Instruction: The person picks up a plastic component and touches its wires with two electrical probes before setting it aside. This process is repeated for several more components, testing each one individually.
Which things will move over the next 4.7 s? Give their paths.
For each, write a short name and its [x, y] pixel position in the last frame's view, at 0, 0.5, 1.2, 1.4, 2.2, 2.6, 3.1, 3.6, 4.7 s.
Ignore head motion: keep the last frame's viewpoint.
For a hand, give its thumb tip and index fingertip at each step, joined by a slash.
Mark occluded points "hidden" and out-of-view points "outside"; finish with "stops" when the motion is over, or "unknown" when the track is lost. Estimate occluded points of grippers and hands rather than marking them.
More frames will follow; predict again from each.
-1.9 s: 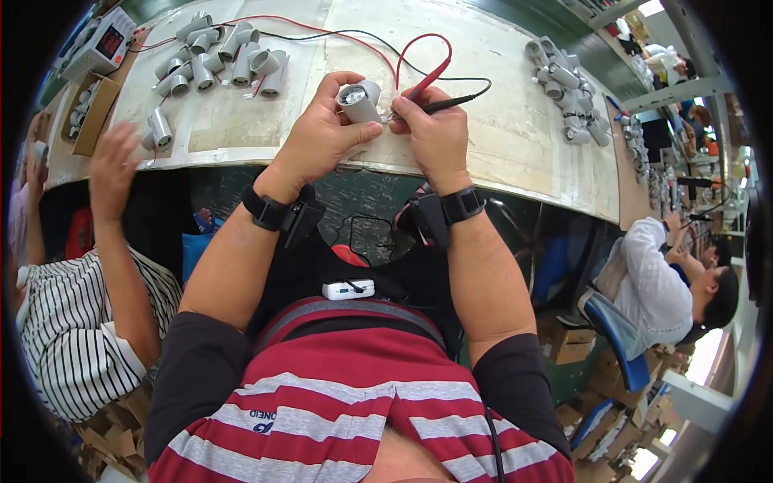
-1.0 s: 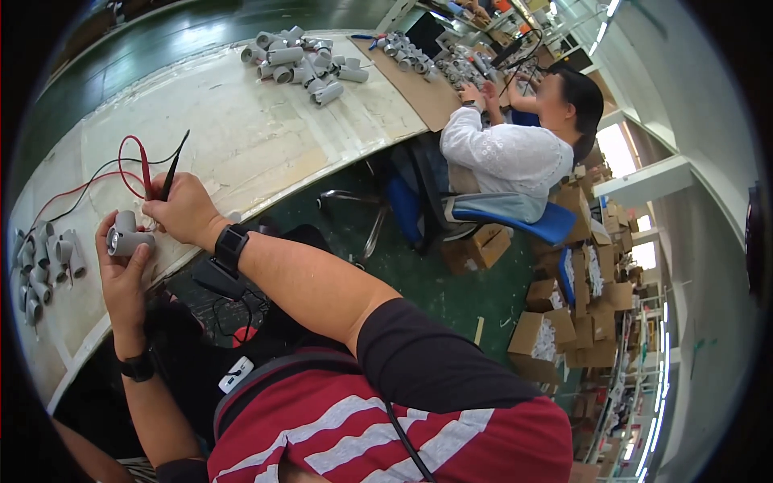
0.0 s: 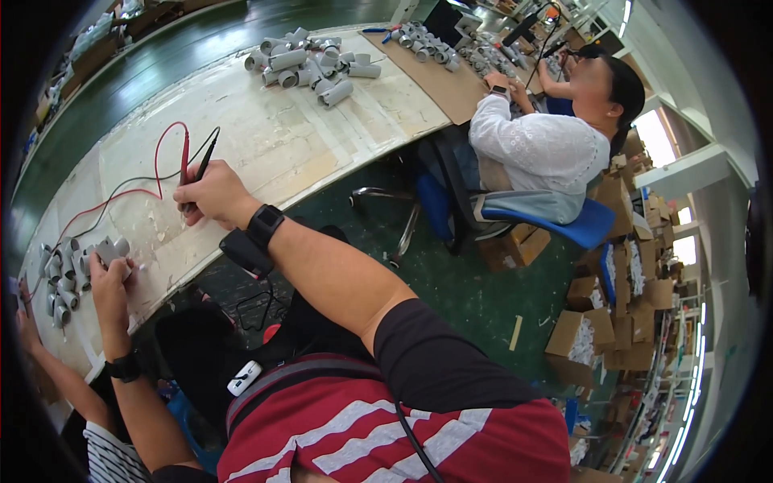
red and black test probes: [193, 171] [212, 161] hidden hidden [227, 152] [224, 161] [221, 166] [218, 166] [227, 151]
gray T-shaped wired component: [336, 92] [336, 92] [343, 87] [340, 95] [137, 239] [143, 233] [143, 237] [143, 237] [135, 243]
left hand: [115, 254]/[116, 249] [94, 257]/[85, 245] [339, 104]/[331, 87] [334, 105]/[329, 93] [129, 253]/[125, 229] [148, 241]/[124, 211] [71, 325]/[56, 304] [143, 243]/[132, 223] [139, 230]/[130, 220]
right hand: [176, 192]/[180, 194] [200, 185]/[204, 185] [198, 198]/[187, 182] [191, 201]/[184, 184] [207, 186]/[212, 186] [208, 180]/[212, 183] [207, 183]/[213, 183] [206, 183]/[211, 182] [214, 175]/[221, 173]

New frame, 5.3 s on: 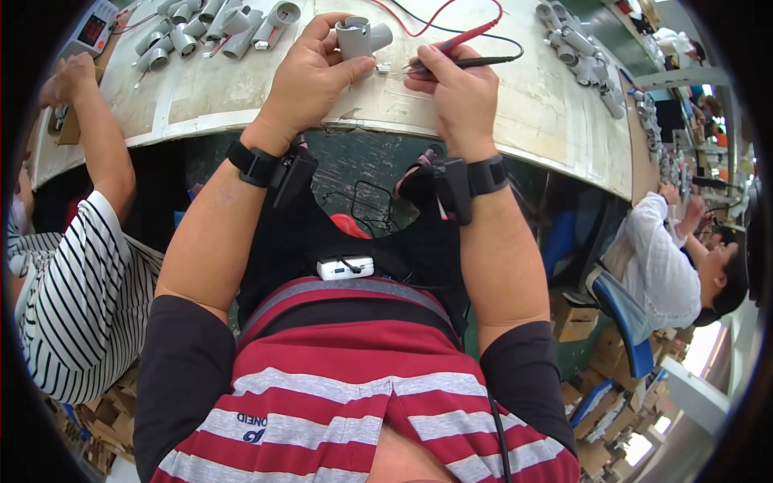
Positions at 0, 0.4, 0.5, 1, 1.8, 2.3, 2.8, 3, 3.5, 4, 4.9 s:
red and black test probes: [444, 56] [431, 50] [432, 50] [426, 43] [395, 35] [465, 55] [507, 58] [501, 62] [486, 55] stops
gray T-shaped wired component: [360, 39] [362, 38] [362, 38] [358, 38] [340, 41] [330, 41] [309, 26] hidden hidden hidden [312, 25]
gray T-shaped wired component: [571, 40] [571, 40] [571, 40] [571, 40] [571, 40] [571, 40] [571, 40] [571, 40] [575, 47] outside [395, 63]
left hand: [371, 62]/[360, 23] [376, 63]/[363, 24] [376, 64]/[363, 25] [365, 64]/[354, 25] [343, 62]/[338, 23] [322, 54]/[332, 24] [287, 46]/[300, 8] [520, 46]/[540, 19] [564, 45]/[580, 45] outside [398, 82]/[409, 39]
right hand: [426, 48]/[424, 51] [403, 44]/[404, 50] [403, 46]/[403, 51] [400, 43]/[397, 47] [381, 38]/[381, 41] [438, 49]/[433, 53] [495, 63]/[498, 63] [486, 69]/[488, 71] [475, 64]/[478, 66] [473, 65]/[474, 65] [458, 48]/[455, 52]

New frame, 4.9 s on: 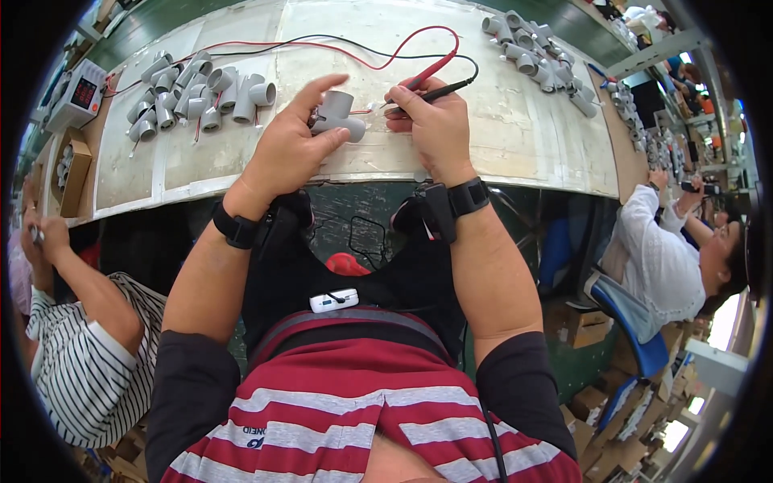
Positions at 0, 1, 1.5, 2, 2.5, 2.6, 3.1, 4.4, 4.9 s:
red and black test probes: [425, 88] [413, 91] [393, 93] [397, 97] [414, 105] [392, 117] [378, 134] stops
gray T-shaped wired component: [337, 117] [336, 137] [314, 191] [316, 229] [347, 216] stops
left hand: [343, 135]/[345, 91] [334, 157]/[350, 114] [317, 183]/[319, 159] [312, 237]/[317, 195] [354, 236]/[343, 186] [353, 235]/[340, 186] [351, 229]/[343, 182] stops
right hand: [397, 87]/[396, 91] [389, 98]/[393, 97] [376, 103]/[383, 102] [381, 107]/[388, 106] [376, 110]/[375, 112] [365, 119]/[364, 118] [354, 142]/[354, 138] [352, 150]/[353, 144] [356, 150]/[357, 145]

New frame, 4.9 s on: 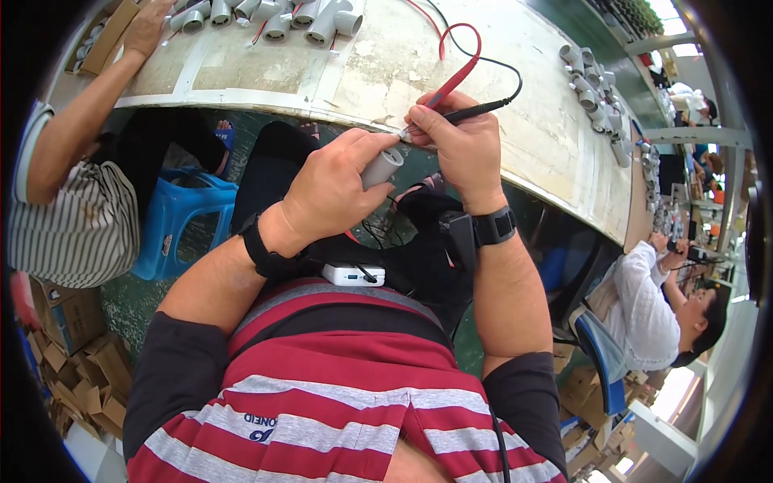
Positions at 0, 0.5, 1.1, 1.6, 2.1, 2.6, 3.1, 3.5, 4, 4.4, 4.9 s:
red and black test probes: [446, 105] [465, 108] [490, 91] hidden hidden hidden [493, 105] [474, 93] [463, 102] stops
gray T-shaped wired component: [380, 168] [369, 176] [204, 40] hidden hidden hidden [204, 47] stops
gray T-shaped wired component: hidden hidden [624, 157] [618, 148] [614, 142] [651, 161] [378, 115] [400, 109] [400, 115] [400, 115] [401, 96]
left hand: [385, 184]/[396, 137] [361, 189]/[376, 139] [216, 42]/outside [606, 165]/[615, 159] [583, 155]/[600, 156] [627, 190]/[646, 146] [370, 77]/[399, 85] [396, 70]/[411, 87] [396, 73]/[413, 90] [401, 83]/[413, 91] [404, 129]/[421, 79]
right hand: [416, 108]/[416, 105] [441, 102]/[437, 103] [467, 88]/[461, 91] [449, 86]/[452, 61] [419, 91]/[420, 73] [444, 87]/[447, 78] [470, 97]/[467, 97] [447, 87]/[443, 88] [436, 96]/[435, 96] stops

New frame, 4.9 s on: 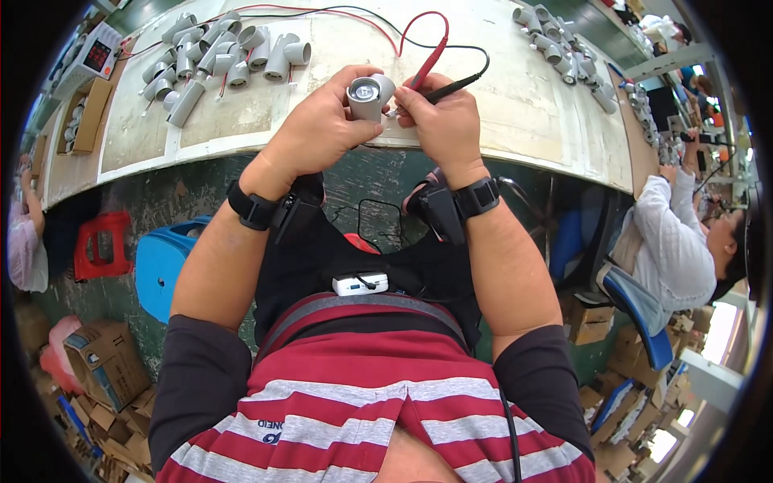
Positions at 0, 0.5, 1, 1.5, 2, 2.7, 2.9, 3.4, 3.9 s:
red and black test probes: [428, 86] [427, 85] [461, 89] [445, 83] hidden hidden hidden [465, 76] [437, 87]
gray T-shaped wired component: [367, 98] [370, 105] [352, 97] [137, 114] hidden hidden hidden [128, 107] [128, 107]
gray T-shaped wired component: hidden hidden hidden hidden hidden [537, 56] [545, 44] [358, 80] [369, 92]
left hand: [379, 127]/[383, 77] [380, 137]/[386, 80] [365, 129]/[360, 74] [116, 122]/[113, 133] [529, 72]/[538, 50] [520, 60]/[518, 46] [543, 57]/[532, 43] [378, 96]/[365, 74] [383, 114]/[366, 89]
right hand: [399, 90]/[400, 91] [401, 89]/[401, 90] [430, 84]/[426, 83] [408, 80]/[405, 81] [439, 64]/[437, 69] [445, 57]/[450, 44] [418, 62]/[421, 55] [439, 69]/[436, 72] [411, 85]/[410, 86]

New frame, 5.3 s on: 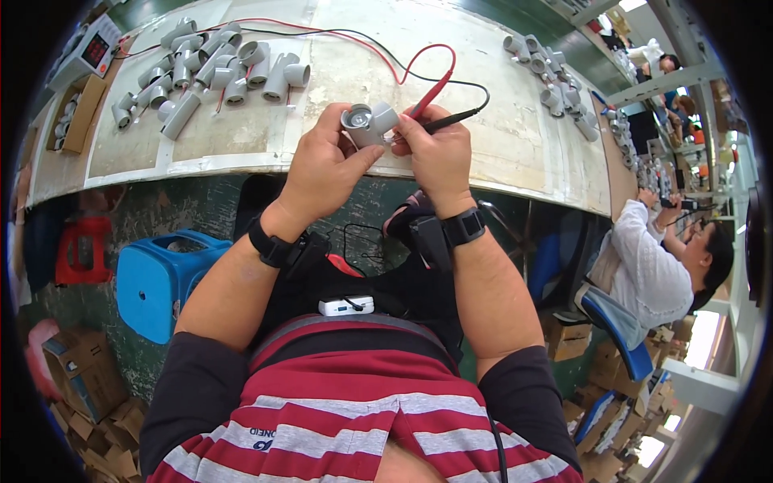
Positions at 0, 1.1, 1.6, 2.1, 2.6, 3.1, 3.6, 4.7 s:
red and black test probes: [426, 116] [428, 111] [439, 110] [467, 103] [455, 100] [444, 96] [433, 93] [480, 97]
gray T-shaped wired component: [587, 127] [587, 127] [587, 127] [587, 127] [587, 127] [562, 130] [523, 120] [538, 111]
left hand: [378, 147]/[363, 118] [379, 130]/[347, 81] [289, 124]/[309, 75] [221, 95]/[241, 59] [550, 149]/[563, 127] [570, 140]/[586, 118] [511, 121]/[538, 99] [360, 88]/[362, 77]
right hand: [401, 117]/[398, 119] [405, 111]/[405, 112] [416, 106]/[414, 105] [448, 100]/[445, 103] [451, 94]/[456, 80] [420, 106]/[428, 85] [428, 96]/[428, 90] [452, 99]/[453, 97]

